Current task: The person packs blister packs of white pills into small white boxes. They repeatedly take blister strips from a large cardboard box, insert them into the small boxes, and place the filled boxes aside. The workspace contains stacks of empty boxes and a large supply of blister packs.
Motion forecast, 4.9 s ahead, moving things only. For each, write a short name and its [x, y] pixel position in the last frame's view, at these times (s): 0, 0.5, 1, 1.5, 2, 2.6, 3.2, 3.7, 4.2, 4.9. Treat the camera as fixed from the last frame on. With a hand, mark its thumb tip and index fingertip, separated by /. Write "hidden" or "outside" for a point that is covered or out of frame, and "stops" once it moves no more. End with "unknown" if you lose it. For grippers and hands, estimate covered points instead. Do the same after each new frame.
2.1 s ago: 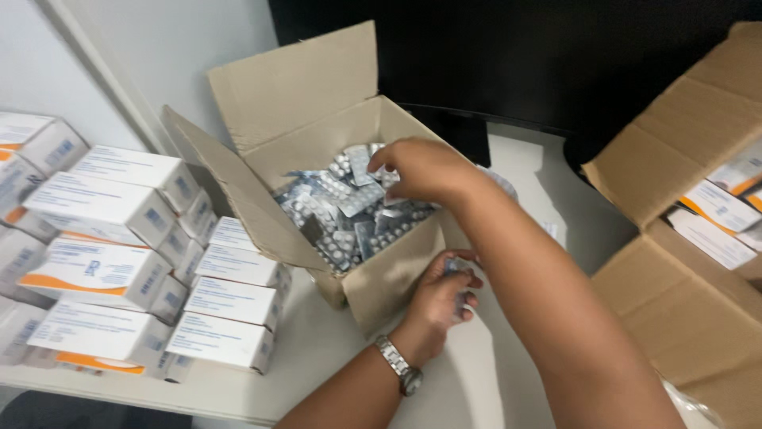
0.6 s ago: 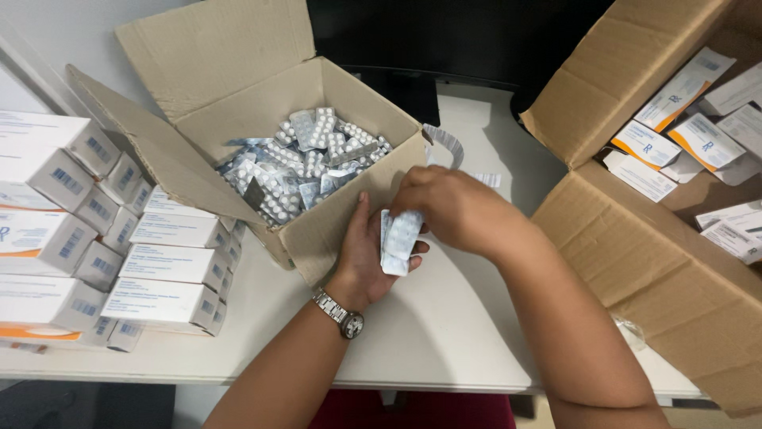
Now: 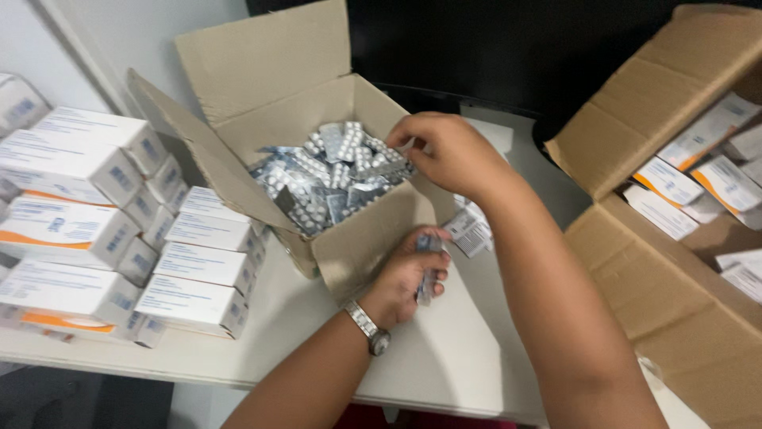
silver blister strip: hidden [363, 159] [417, 175] [435, 237] hidden hidden hidden hidden hidden hidden
silver blister strip: hidden hidden hidden hidden hidden [391, 166] [461, 218] [429, 265] hidden hidden
left hand: [446, 259]/[445, 238] [448, 254]/[448, 244] [420, 230]/[438, 233] [409, 226]/[420, 214] [433, 247]/[435, 235] [437, 248]/[443, 238] [420, 237]/[435, 227] [425, 233]/[438, 234] [451, 263]/[442, 235] [439, 261]/[440, 238]
right hand: [409, 154]/[393, 142] [379, 176]/[368, 147] [422, 196]/[416, 157] [433, 256]/[446, 223] [428, 205]/[435, 199] [382, 144]/[378, 136] [456, 201]/[442, 188] [437, 267]/[420, 256] [393, 153]/[381, 137] [430, 147]/[420, 124]

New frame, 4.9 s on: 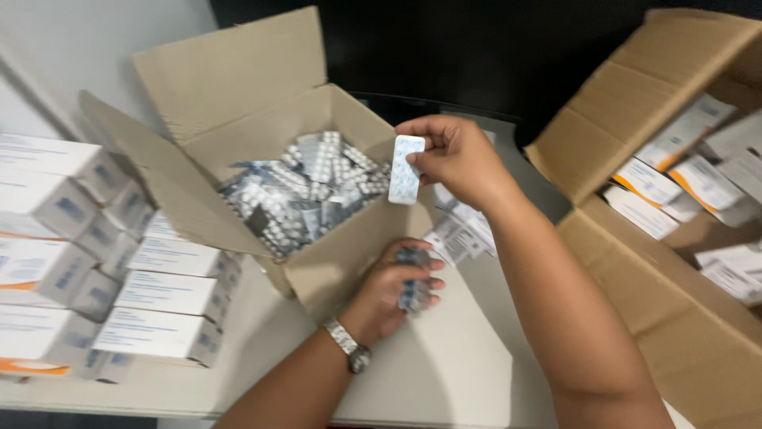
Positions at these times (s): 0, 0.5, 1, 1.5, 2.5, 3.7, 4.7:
stack of silver blister packs: [412, 279] [412, 272] [426, 288] [422, 281] [426, 280] [407, 255] [404, 259]
silver blister strip: [406, 169] [421, 265] hidden hidden hidden hidden hidden
silver blister strip: hidden hidden hidden hidden [330, 187] [425, 244] hidden
left hand: [424, 271]/[425, 247] [406, 240]/[424, 239] [432, 263]/[431, 256] [436, 268]/[428, 242] [435, 270]/[435, 250] [411, 244]/[403, 210] [419, 248]/[412, 219]
right hand: [409, 156]/[399, 133] [424, 251]/[421, 237] [355, 188]/[352, 167] [369, 171]/[367, 162] [349, 193]/[335, 173] [425, 297]/[428, 249] [450, 277]/[434, 269]

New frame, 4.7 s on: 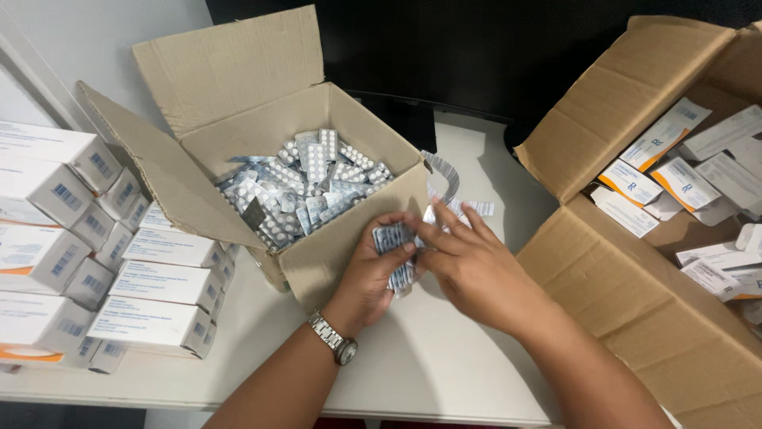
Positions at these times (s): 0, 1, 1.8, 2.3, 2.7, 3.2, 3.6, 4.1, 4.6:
stack of silver blister packs: [396, 255] [427, 280] [400, 256] [390, 261] [397, 263] [412, 271] [406, 265] [394, 254] [388, 248]
silver blister strip: hidden hidden [368, 170] [428, 264] [406, 274] hidden hidden hidden hidden
silver blister strip: hidden hidden hidden hidden hidden hidden [379, 153] [416, 216] [416, 241]
left hand: [411, 245]/[404, 217] [439, 266]/[438, 246] [407, 240]/[402, 213] [397, 237]/[403, 212] [416, 253]/[408, 216] [428, 269]/[426, 242] [426, 258]/[419, 235] [405, 241]/[401, 212] [407, 244]/[399, 205]
right hand: [441, 272]/[426, 264] [303, 204]/[313, 178] [392, 181]/[387, 162] [444, 244]/[424, 216] [414, 223]/[399, 193] [359, 210]/[345, 179] [382, 118]/[384, 102] [438, 217]/[449, 201] [431, 262]/[441, 252]

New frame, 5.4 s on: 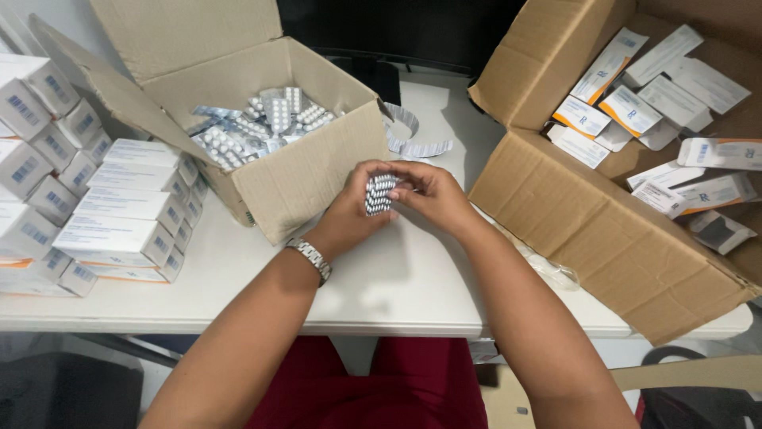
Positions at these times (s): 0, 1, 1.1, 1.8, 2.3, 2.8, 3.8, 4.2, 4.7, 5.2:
stack of silver blister packs: [380, 194] [369, 200] [370, 204] [385, 217] [385, 210] [320, 169] stops
small white and orange medicine box: [722, 153] [722, 153] [722, 153] [701, 158] [699, 172] [440, 216] [378, 224] [376, 219] [371, 211] [370, 211]
left hand: [397, 212]/[389, 162] [382, 222]/[377, 180] [378, 224]/[376, 185] [401, 240]/[390, 180] [403, 230]/[397, 186] [345, 174]/[303, 132] [349, 176]/[318, 132] [345, 171]/[317, 130] stops
right hand: [389, 197]/[381, 166] [375, 216]/[379, 169] [374, 218]/[373, 170] [720, 155]/[752, 118] [717, 168]/[745, 144] [450, 229]/[414, 197] [381, 247]/[368, 197] [380, 235]/[391, 193] [397, 219]/[378, 181] [392, 205]/[382, 179]

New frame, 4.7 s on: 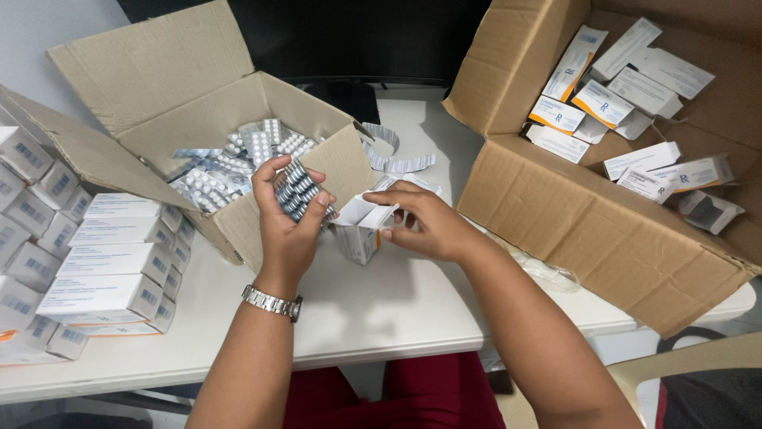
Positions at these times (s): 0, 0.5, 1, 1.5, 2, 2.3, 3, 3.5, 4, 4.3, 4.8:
stack of silver blister packs: [299, 192] [302, 193] [304, 195] [328, 199] [325, 204] [323, 205] [322, 204] [323, 203] [322, 204] [322, 212] [314, 212]
left hand: [324, 194]/[292, 160] [329, 197]/[295, 162] [327, 197]/[289, 159] [354, 199]/[319, 162] [352, 203]/[315, 175] [351, 204]/[314, 175] [359, 213]/[310, 158] [356, 214]/[316, 163] [358, 218]/[316, 158] [358, 224]/[315, 164] [349, 220]/[306, 176]
right hand: [388, 236]/[366, 200] [382, 222]/[369, 197] [349, 242]/[370, 201] [346, 249]/[360, 221] [347, 240]/[359, 213] [347, 244]/[358, 213] [339, 245]/[363, 224] [336, 258]/[347, 206] [335, 265]/[336, 206] [334, 263]/[341, 223] [329, 262]/[345, 225]

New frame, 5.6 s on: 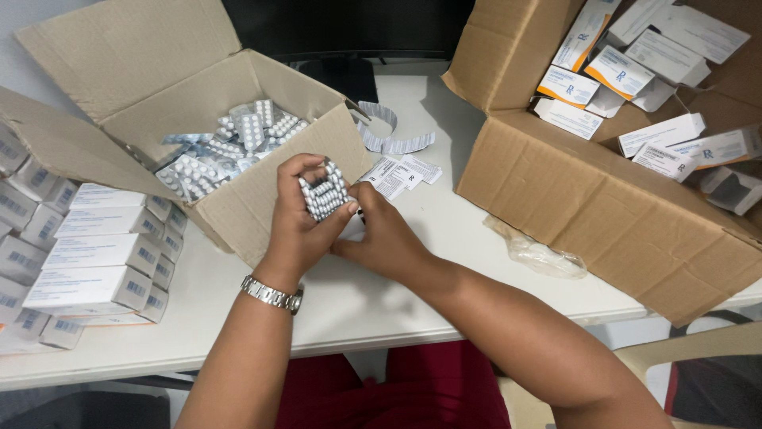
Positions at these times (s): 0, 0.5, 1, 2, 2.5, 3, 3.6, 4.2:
stack of silver blister packs: [325, 192] [337, 194] [373, 195] [366, 215] [342, 190] [349, 189] [356, 195] [347, 184]
small white and orange medicine box: [354, 219] [355, 236] [374, 237] [366, 222] [343, 193] [349, 191] [356, 198] [348, 189]
left hand: [354, 207]/[318, 159] [366, 211]/[317, 143] [395, 249]/[341, 146] [369, 252]/[329, 147] [357, 210]/[343, 181] [359, 208]/[346, 179] [363, 216]/[352, 185] [363, 204]/[343, 172]
right hand: [327, 248]/[347, 204] [365, 214]/[388, 130] [352, 218]/[352, 169] [368, 248]/[342, 189] [424, 156]/[412, 140] [392, 201]/[409, 183] [427, 173]/[428, 153] [370, 206]/[378, 168]

